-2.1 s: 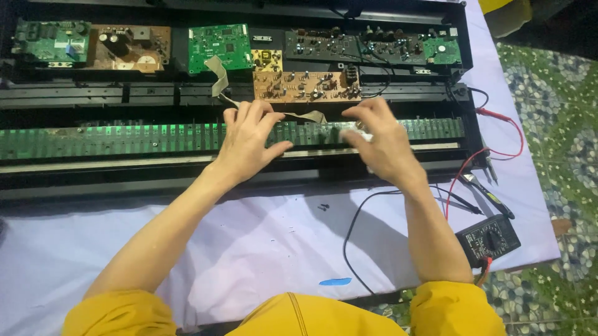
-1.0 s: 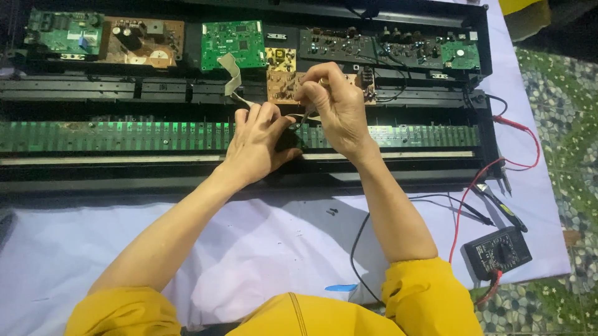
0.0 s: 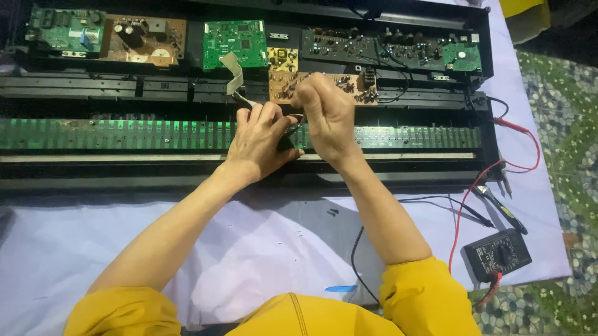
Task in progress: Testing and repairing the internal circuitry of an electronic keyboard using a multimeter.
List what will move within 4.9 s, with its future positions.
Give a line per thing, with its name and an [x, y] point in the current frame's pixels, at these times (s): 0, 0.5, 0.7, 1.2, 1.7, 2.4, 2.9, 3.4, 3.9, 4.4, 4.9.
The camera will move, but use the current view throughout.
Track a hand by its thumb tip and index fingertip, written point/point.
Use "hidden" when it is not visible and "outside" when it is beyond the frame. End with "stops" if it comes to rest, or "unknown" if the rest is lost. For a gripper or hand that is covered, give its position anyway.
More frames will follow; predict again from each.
small screwdriver: [305, 112] [297, 117] [296, 118] hidden hidden [305, 116] [301, 118] [319, 112] [388, 124] [381, 124] [380, 125]
right hand: [308, 84]/[294, 103] [290, 81]/[311, 112] [287, 76]/[294, 112] [284, 74]/[310, 110] [272, 75]/[289, 112] [311, 56]/[321, 94] [297, 70]/[316, 109] [345, 46]/[336, 86] [445, 64]/[424, 102] [406, 67]/[398, 109] [395, 71]/[391, 110]

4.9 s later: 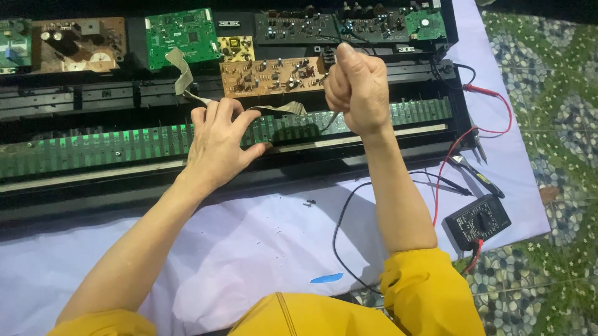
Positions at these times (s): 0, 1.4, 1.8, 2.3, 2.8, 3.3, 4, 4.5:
small screwdriver: [338, 110] [334, 116] [344, 108] [335, 115] [335, 105] [345, 99] [343, 101] [338, 101]
right hand: [344, 50]/[348, 93] [332, 68]/[330, 113] [365, 42]/[354, 60] [342, 74]/[344, 110] [331, 76]/[329, 76] [345, 72]/[345, 78] [344, 71]/[340, 72] [338, 73]/[333, 74]

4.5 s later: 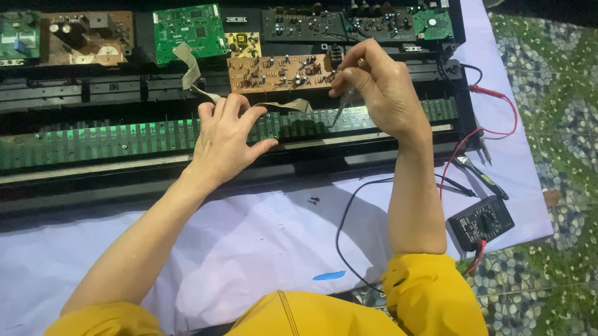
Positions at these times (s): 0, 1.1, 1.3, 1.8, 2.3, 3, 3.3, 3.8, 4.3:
small screwdriver: [347, 97] [348, 100] [352, 100] [348, 106] [342, 103] [346, 110] [346, 105] [346, 97] [350, 109]
right hand: [347, 69]/[342, 70] [344, 74]/[351, 73] [350, 75]/[367, 80] [350, 94]/[338, 84] [331, 79]/[354, 82] [341, 103]/[337, 103] [343, 91]/[344, 91] [343, 79]/[346, 81] [367, 95]/[355, 88]

